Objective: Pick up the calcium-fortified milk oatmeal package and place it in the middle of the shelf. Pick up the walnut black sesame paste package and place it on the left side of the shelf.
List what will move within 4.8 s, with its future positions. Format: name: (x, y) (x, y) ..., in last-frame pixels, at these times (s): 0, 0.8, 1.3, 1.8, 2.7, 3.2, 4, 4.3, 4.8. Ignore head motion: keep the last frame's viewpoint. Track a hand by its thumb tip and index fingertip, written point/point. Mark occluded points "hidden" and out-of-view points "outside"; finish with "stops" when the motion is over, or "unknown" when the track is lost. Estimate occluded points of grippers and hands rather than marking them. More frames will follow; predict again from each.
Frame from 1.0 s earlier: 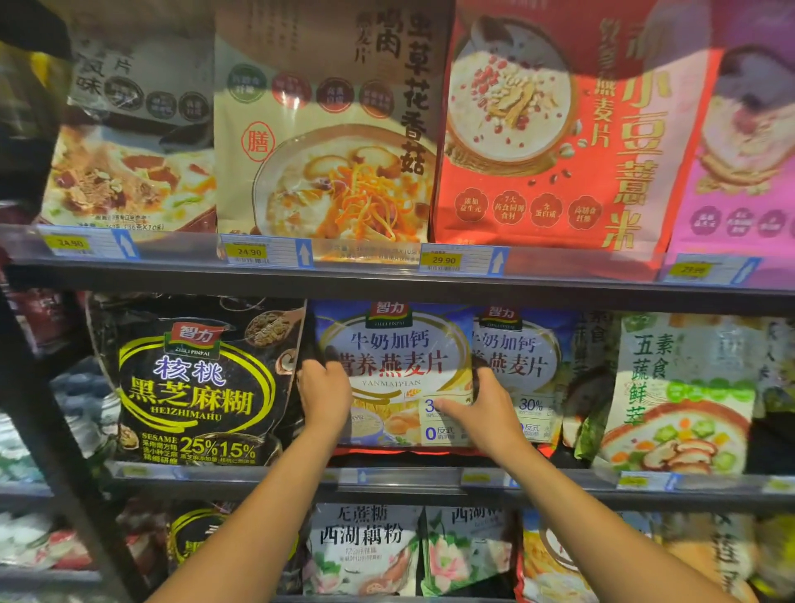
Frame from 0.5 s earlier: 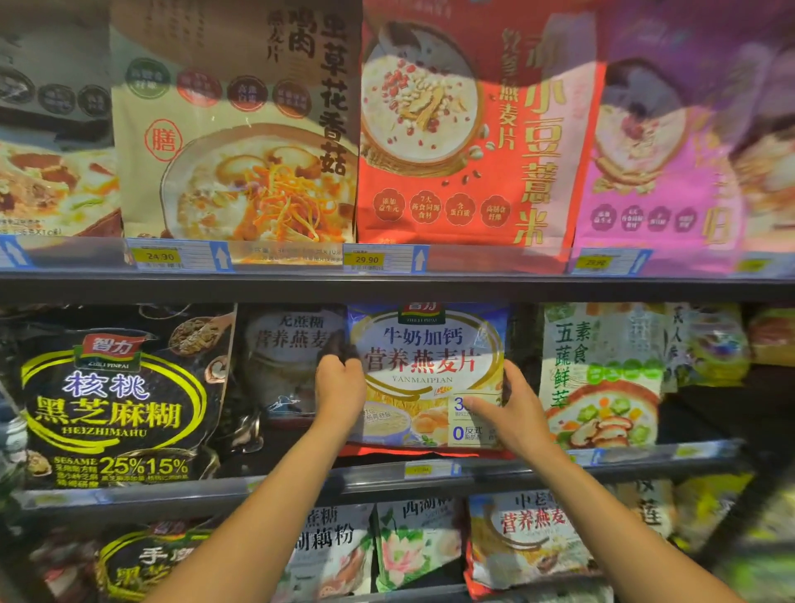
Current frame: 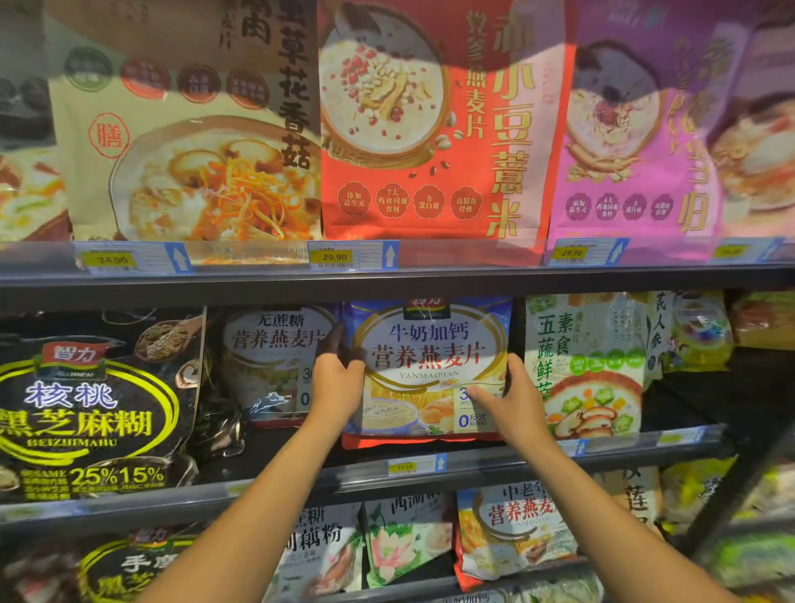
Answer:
black walnut sesame paste bag: (82, 408) (82, 408) (82, 408) (82, 408) (82, 408) (82, 408) (81, 405) (90, 402) (101, 399)
left hand: (359, 356)/(344, 324) (366, 376)/(367, 388) (372, 378)/(364, 394) (371, 381)/(358, 392) (192, 496)/(162, 429) (97, 464)/(51, 410) (22, 416)/outside (34, 422)/outside (34, 430)/outside
right hand: (467, 389)/(487, 363) (471, 415)/(507, 366) (475, 414)/(506, 370) (474, 422)/(486, 379) (345, 461)/(354, 388) (246, 452)/(262, 383) (145, 452)/(189, 412) (164, 441)/(197, 425) (179, 431)/(204, 419)

